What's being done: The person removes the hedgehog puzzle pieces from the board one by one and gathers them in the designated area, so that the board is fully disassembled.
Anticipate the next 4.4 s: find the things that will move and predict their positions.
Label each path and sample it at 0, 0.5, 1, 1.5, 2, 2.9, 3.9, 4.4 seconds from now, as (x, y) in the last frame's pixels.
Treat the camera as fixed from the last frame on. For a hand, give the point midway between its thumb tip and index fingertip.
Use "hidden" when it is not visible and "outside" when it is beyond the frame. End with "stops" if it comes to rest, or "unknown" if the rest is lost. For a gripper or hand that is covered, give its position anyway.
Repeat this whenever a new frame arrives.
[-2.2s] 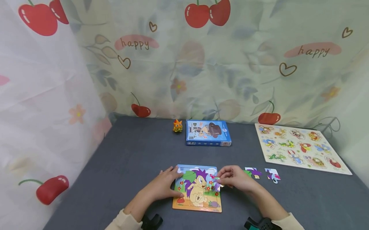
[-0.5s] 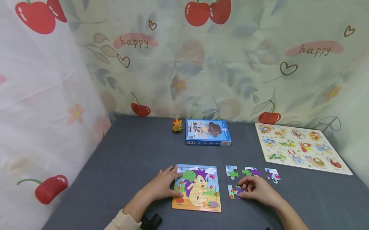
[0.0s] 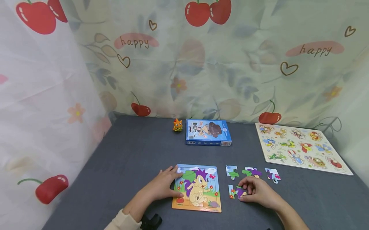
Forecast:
puzzle piece with beige hedgehog torso: (197, 186) (197, 186) (197, 186) (197, 186) (197, 186) (197, 186) (204, 185) (214, 185)
left hand: (185, 181) (188, 194) (192, 206) (195, 208) unknown
right hand: (237, 189) (236, 187) (221, 182) (205, 179) (196, 177) (196, 177) (203, 172) (212, 172)

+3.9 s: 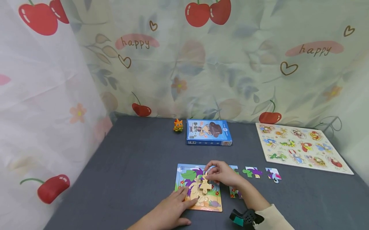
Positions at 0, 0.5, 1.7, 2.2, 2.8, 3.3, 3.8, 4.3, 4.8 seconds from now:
puzzle piece with beige hedgehog torso: (205, 185) (214, 185) (251, 190) (258, 193) stops
right hand: (204, 172) (213, 171) (246, 176) (254, 180) stops

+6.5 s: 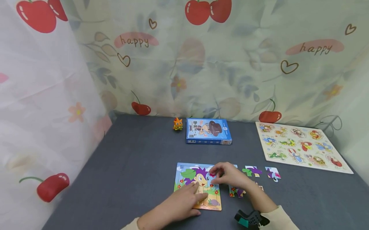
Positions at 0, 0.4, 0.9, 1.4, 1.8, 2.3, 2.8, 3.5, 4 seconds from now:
puzzle piece with hedgehog snout and flower: (210, 185) (209, 185) (209, 184) (210, 184) (211, 183) (221, 181) (237, 179) (258, 182) (272, 188)
right hand: (209, 176) (206, 179) (207, 179) (209, 178) (211, 177) (221, 175) (235, 171) (256, 174) (271, 181)

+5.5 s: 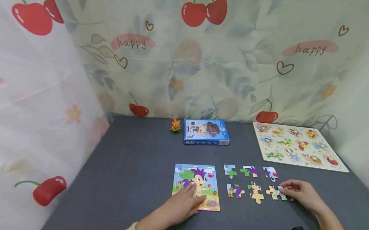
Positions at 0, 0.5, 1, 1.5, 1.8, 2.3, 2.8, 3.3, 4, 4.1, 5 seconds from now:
right hand: (276, 185) (276, 189) (276, 188) (276, 188) (276, 185) (256, 175) (229, 171) (206, 176) (185, 185) stops

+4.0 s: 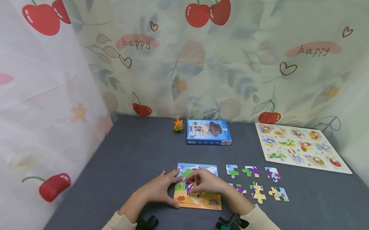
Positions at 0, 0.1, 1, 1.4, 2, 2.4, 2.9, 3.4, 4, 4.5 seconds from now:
orange corner puzzle piece with apples: (183, 197) (183, 197) (184, 195) (184, 195) (195, 196) (208, 197) (224, 200) (236, 209) (239, 213) (239, 213)
right hand: (187, 184) (186, 185) (185, 186) (185, 184) (196, 183) (207, 183) (222, 187) (232, 194) (235, 198) (237, 200)

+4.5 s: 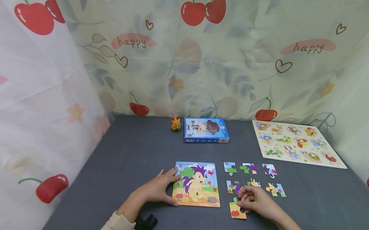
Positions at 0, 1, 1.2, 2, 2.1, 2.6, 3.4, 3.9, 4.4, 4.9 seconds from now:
puzzle piece with hedgehog feet: (196, 195) (196, 195) (196, 195) (196, 195) (196, 195) (196, 195) (196, 195) (195, 193) (197, 193) (208, 194)
right hand: (235, 198) (237, 202) (237, 202) (212, 181) (209, 181) (200, 188) (199, 189) (199, 188) (201, 186) (212, 186)

